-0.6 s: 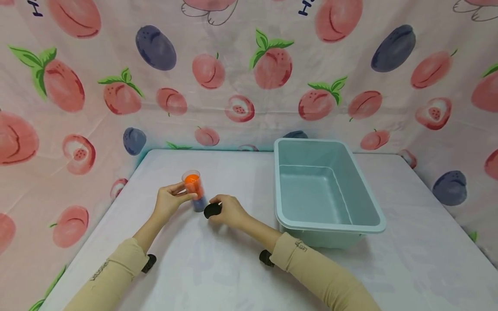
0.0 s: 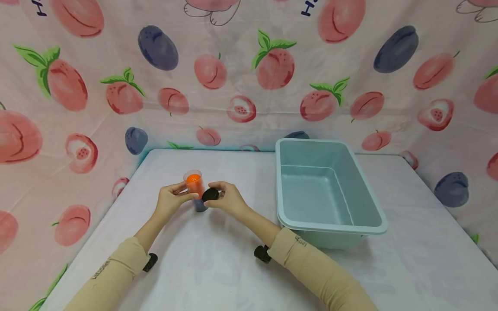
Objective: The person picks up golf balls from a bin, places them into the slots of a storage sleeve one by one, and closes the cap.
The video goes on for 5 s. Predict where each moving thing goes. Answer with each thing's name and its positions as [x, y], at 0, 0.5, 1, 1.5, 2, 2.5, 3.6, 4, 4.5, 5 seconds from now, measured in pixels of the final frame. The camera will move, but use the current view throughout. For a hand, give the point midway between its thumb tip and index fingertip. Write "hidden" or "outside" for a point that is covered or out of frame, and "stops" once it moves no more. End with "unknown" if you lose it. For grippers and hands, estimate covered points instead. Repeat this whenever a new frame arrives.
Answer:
black round cap: [210, 195] [210, 178] [205, 170] [203, 171] [198, 171] [193, 170] [191, 174] stops
right hand: [208, 195] [207, 178] [203, 170] [203, 173] [199, 174] [191, 174] [190, 180] [192, 182] [192, 183] [195, 179]

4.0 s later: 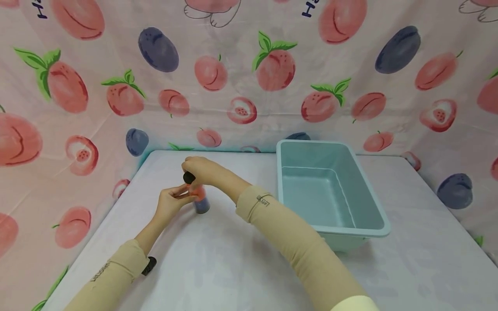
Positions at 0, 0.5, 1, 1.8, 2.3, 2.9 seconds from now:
right hand: [192, 184] [192, 185] [195, 180] [197, 181] [196, 183] [205, 181]

